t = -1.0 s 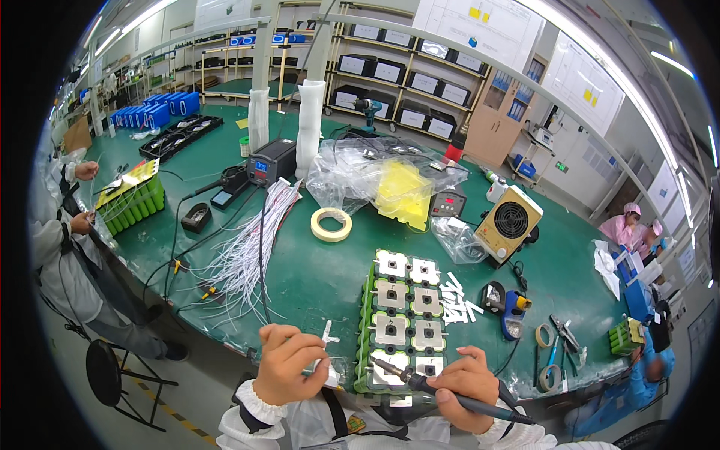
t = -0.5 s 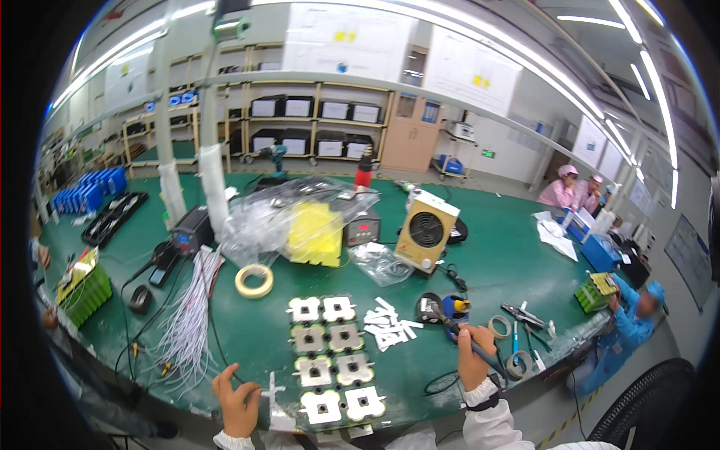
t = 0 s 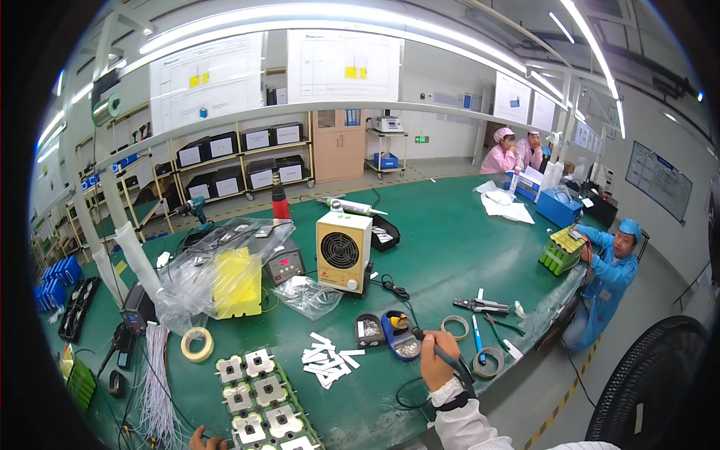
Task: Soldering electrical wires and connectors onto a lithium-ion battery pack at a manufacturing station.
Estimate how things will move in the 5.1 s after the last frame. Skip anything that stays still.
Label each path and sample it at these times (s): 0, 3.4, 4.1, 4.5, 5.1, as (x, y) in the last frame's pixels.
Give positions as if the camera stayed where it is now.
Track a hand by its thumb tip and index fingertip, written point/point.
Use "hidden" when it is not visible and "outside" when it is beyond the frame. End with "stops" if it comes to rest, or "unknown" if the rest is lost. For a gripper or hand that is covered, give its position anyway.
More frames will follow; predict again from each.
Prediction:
soldering iron: (434, 348) (423, 329) stops
green-cell battery pack with nickel plates: (262, 407) (262, 407) (262, 407) (258, 384) (259, 371)
left hand: (223, 445)/(220, 440) (220, 404)/(214, 395) outside outside outside/(276, 439)
right hand: (425, 337)/(424, 335) (587, 396)/(581, 377) (339, 371)/(334, 368) (301, 359)/(291, 346) (296, 376)/(270, 352)

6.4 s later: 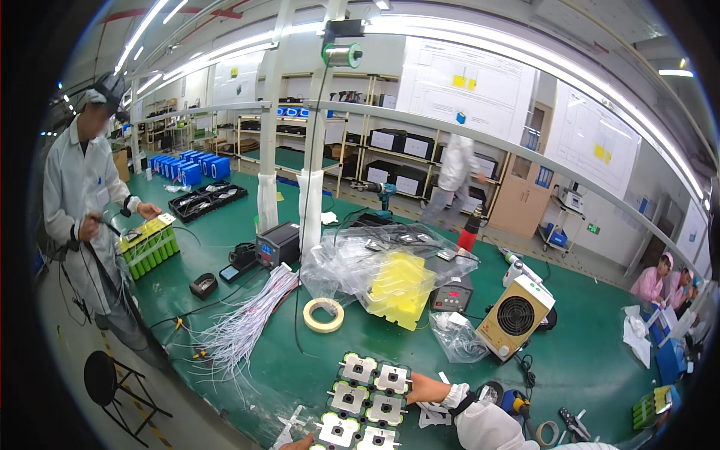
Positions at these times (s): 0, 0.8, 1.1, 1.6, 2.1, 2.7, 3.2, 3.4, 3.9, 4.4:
green-cell battery pack with nickel plates: (366, 407) (368, 408) (372, 405) (372, 406) (354, 417) outside outside (364, 444) (344, 428) (339, 422)
left hand: outside/(329, 443) outside/(320, 436) outside/(323, 440) outside/(324, 438) outside outside outside outside outside outside
right hand: (396, 405)/(383, 375) (401, 409)/(388, 376) (411, 409)/(397, 376) (416, 399)/(404, 372) (404, 395)/(403, 358) (404, 401)/(433, 384) (387, 401)/(435, 384) (377, 401)/(433, 382) (359, 403)/(411, 390) (349, 363)/(391, 354)

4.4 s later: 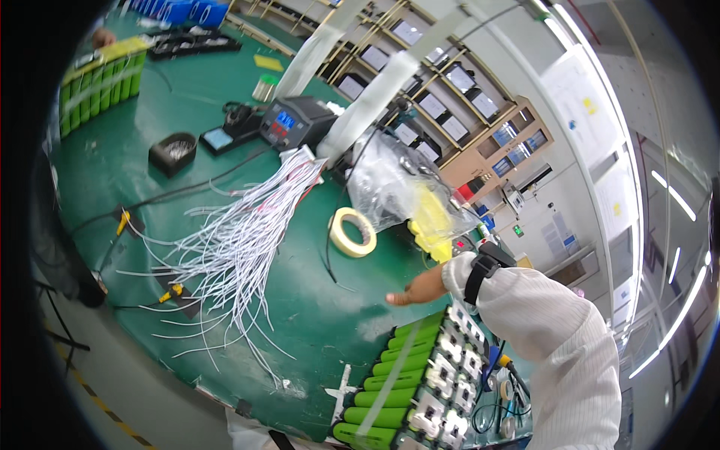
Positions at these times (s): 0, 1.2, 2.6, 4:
green-cell battery pack with nickel plates: (414, 382) (516, 393) (558, 378) (572, 372)
solder wire in black sleeve: (328, 247) (328, 247) (328, 247) (330, 228)
left hand: outside/(394, 441) (295, 429)/(309, 390) (392, 432)/(381, 386) (347, 299)/(348, 293)
right hand: (386, 302)/(411, 293) outside/(410, 411) (421, 423)/(444, 382) (442, 427)/(448, 418)

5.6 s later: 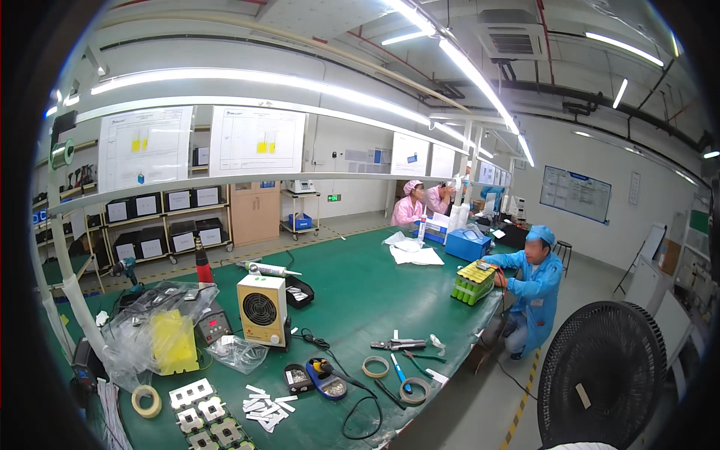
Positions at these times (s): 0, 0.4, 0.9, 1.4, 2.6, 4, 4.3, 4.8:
soldering iron: (344, 377) (344, 377) (344, 377) (344, 367) outside stops
right hand: outside outside outside (333, 367)/(336, 365) outside stops

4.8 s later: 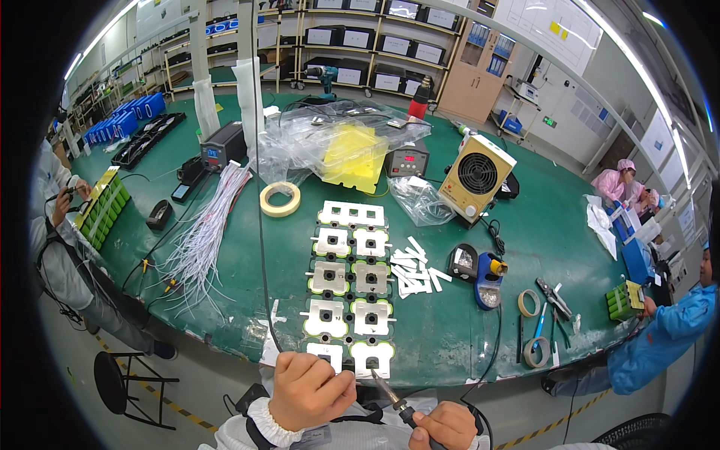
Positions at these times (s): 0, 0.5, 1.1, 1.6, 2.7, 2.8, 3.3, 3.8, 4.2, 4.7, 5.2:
soldering iron: (409, 417) (410, 417) (415, 419) (413, 419) (368, 422) (361, 422) (356, 419) stops
solder wire in black sleeve: (268, 309) (200, 310) (251, 312) (260, 310) (214, 311) (219, 312) (223, 315) (223, 315) (225, 316) (229, 315) (221, 314)
left hand: (341, 383)/(347, 382) (280, 382)/(282, 373) (326, 388)/(330, 386) (334, 387)/(335, 384) (287, 388)/(289, 384) (289, 386)/(290, 384) (293, 384)/(293, 382) (296, 384)/(297, 382) (298, 384)/(299, 381) (303, 382)/(303, 380) (285, 383)/(287, 379)
right hand: (414, 424)/(415, 420) (413, 425)/(415, 421) (417, 424)/(420, 423) (417, 423)/(419, 423) (378, 428)/(379, 423) (371, 427)/(373, 422) stops

